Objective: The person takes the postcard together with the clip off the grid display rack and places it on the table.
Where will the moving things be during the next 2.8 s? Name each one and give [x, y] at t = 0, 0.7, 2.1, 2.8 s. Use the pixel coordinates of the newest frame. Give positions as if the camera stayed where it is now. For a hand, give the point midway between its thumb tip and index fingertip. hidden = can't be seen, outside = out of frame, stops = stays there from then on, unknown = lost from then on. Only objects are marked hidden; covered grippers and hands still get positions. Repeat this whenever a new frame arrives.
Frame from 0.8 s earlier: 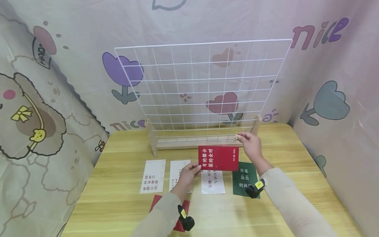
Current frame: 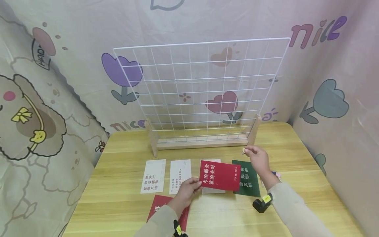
red postcard with white text 考的都会蒙的全对: [220, 176] [219, 188] [222, 208] [221, 216]
small wooden clip: [245, 151] [250, 166] [267, 187] [270, 187]
left hand: [199, 184] [198, 195] [200, 218] [198, 227]
right hand: [242, 149] [248, 164] [268, 186] [269, 186]

